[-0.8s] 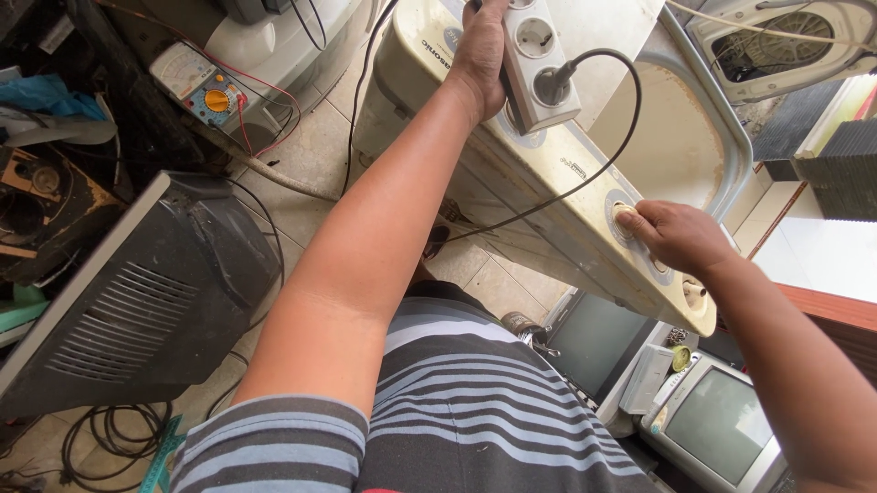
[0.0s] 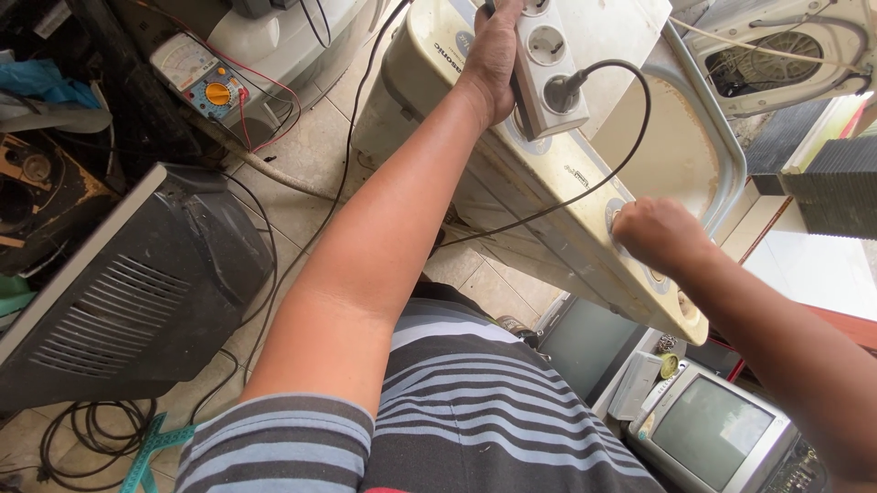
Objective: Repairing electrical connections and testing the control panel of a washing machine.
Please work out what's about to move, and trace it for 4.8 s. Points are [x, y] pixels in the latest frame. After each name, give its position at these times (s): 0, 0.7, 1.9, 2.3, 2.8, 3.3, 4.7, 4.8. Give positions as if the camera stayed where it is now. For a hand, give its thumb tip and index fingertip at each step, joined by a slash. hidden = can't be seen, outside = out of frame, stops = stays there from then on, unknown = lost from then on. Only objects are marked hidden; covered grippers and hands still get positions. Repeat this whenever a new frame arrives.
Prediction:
white power strip: [547, 58] [542, 49] [541, 47] [540, 46] stops
left hand: outside/[519, 2] outside/[516, 1] outside outside outside outside outside outside
right hand: [639, 228]/[640, 238] [620, 224]/[632, 229] [633, 216]/[632, 210] [627, 234]/[619, 210] [620, 219]/[623, 218] [627, 216]/[624, 219] [645, 219]/[632, 217] [636, 214]/[639, 239]

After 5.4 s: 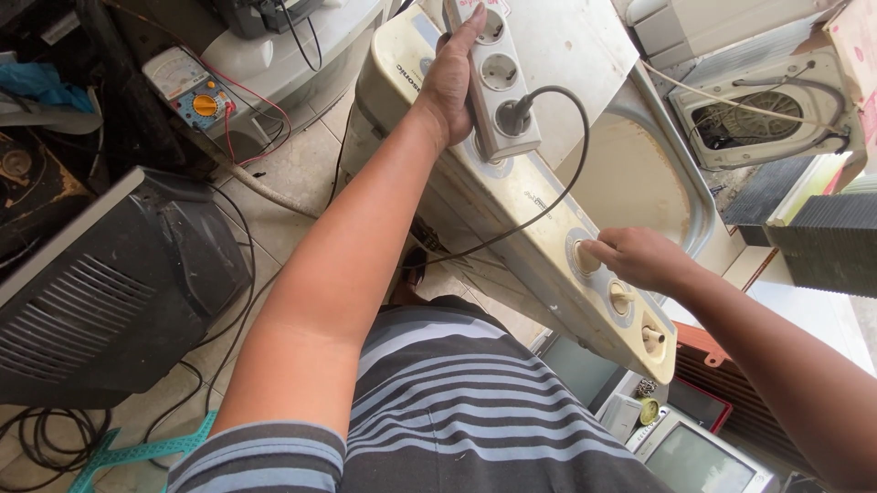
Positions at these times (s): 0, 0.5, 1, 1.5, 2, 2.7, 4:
white power strip: [497, 75] [332, 113] [212, 246] [175, 269] [94, 231] [22, 276] [25, 288]
dark grey plug with cord: [514, 116] [353, 197] [256, 291] [188, 325] [242, 101] [584, 91] hidden
left hand: [482, 9]/[487, 26] [289, 46]/[341, 41] [150, 196]/[162, 186] [152, 224]/[149, 208] [54, 189]/[63, 196] [39, 293]/outside [59, 216]/[49, 210]
right hand: [582, 242]/[600, 267] [583, 239]/[589, 264] [344, 283]/[338, 252] [202, 332]/[236, 332] [282, 147]/[285, 189] [589, 85]/[578, 96] [341, 293]/[344, 282]

